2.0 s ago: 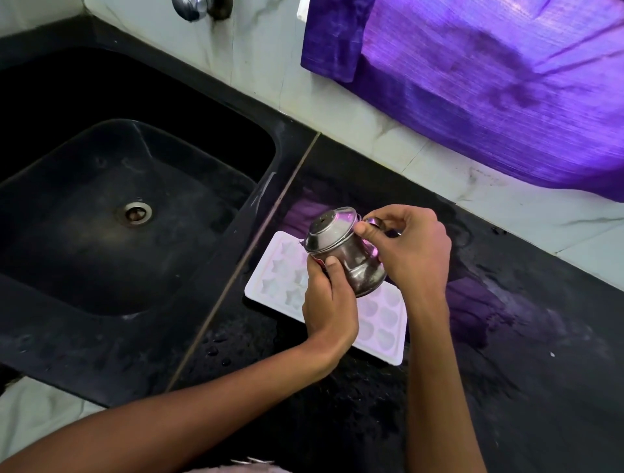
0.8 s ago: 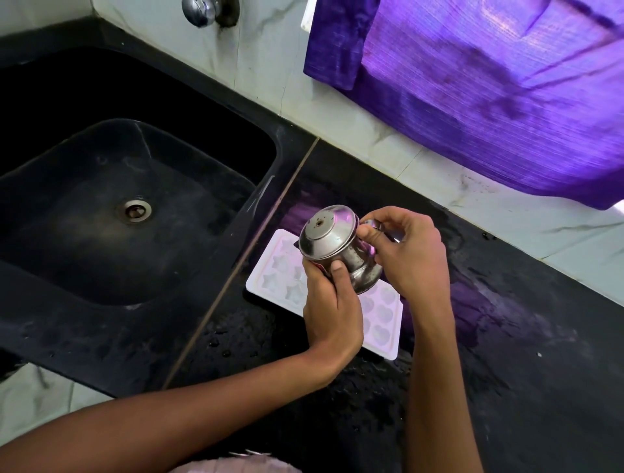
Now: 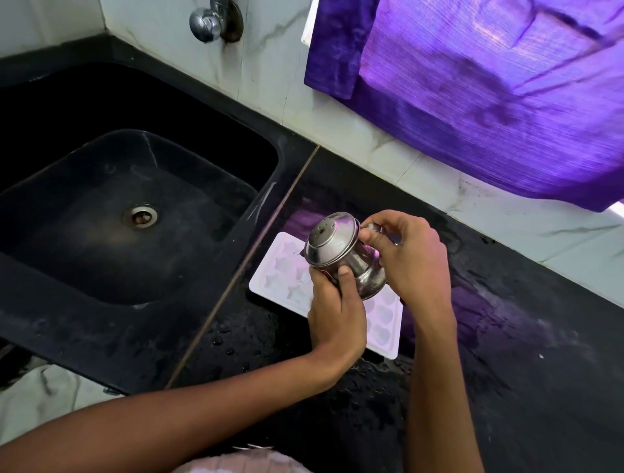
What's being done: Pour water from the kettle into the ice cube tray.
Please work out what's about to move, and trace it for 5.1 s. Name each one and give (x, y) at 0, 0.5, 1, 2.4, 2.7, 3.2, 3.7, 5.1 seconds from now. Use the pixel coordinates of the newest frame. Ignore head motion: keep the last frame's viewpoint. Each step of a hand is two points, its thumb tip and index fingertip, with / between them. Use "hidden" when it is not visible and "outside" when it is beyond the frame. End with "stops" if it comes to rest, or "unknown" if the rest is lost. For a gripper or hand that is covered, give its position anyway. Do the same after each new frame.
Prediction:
small steel kettle: (345, 254) (345, 249) (334, 266) (341, 253) (342, 242) (347, 198) (341, 181) (342, 185)
white ice cube tray: (308, 290) (308, 290) (308, 290) (308, 290) (308, 290) (308, 290) (308, 290) (331, 294)
left hand: (346, 266)/(336, 251) (367, 278)/(324, 238) (369, 302)/(326, 269) (376, 296)/(325, 245) (370, 279)/(328, 227) (358, 206)/(334, 192) (345, 190)/(325, 174) (255, 260)/(268, 257)
right hand: (359, 227)/(359, 229) (371, 228)/(366, 228) (350, 238)/(346, 238) (367, 230)/(361, 227) (373, 227)/(369, 225) (375, 201)/(372, 197) (365, 186)/(364, 180) (401, 321)/(405, 309)

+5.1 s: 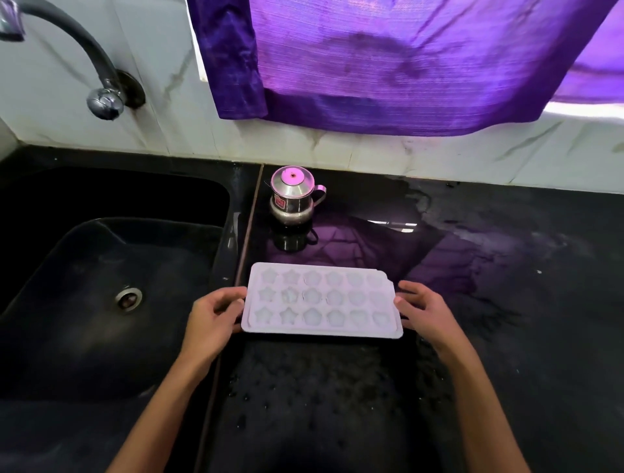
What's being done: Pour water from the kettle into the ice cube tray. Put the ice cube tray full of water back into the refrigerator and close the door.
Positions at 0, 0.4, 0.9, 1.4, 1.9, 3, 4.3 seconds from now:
white ice cube tray: (322, 300) (324, 301) (295, 302) (59, 432) hidden hidden hidden
left hand: (238, 302)/(249, 293) (243, 312)/(248, 300) (210, 326)/(216, 309) outside unknown
right hand: (395, 298)/(397, 284) (398, 312)/(389, 302) (371, 294)/(362, 284) (187, 338)/(167, 337) outside unknown

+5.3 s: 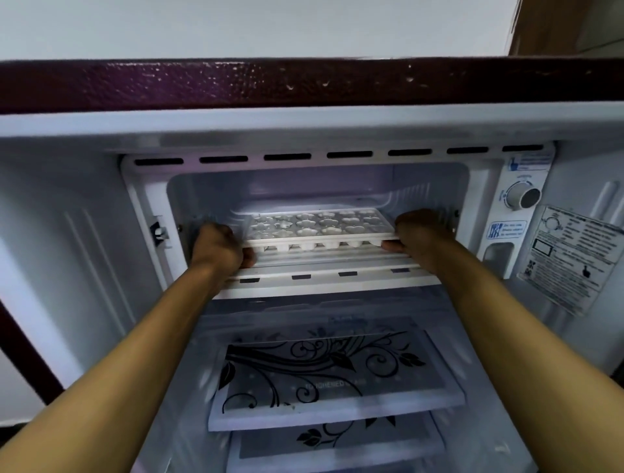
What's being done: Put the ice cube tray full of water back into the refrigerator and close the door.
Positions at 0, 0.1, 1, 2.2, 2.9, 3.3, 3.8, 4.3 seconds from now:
white ice cube tray: (318, 230) (318, 230) (305, 229) stops

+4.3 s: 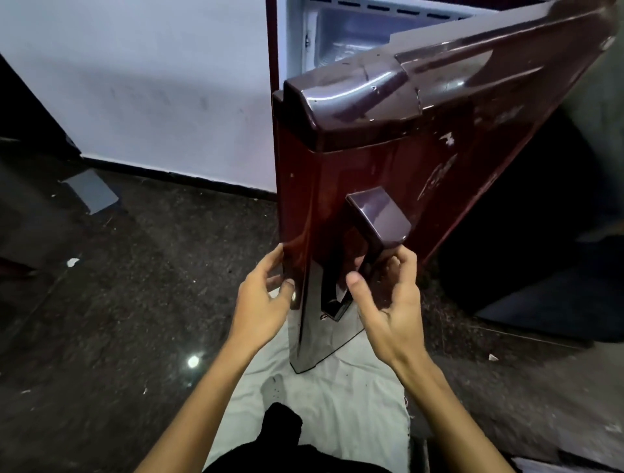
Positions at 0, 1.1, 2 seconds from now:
maroon refrigerator door: (409, 185) (370, 98) (371, 102)
left hand: (288, 280)/(284, 240) (277, 171)/(280, 161) (277, 143)/(281, 134)
right hand: (349, 273)/(370, 245) (274, 127)/(274, 111) (277, 103)/(278, 85)

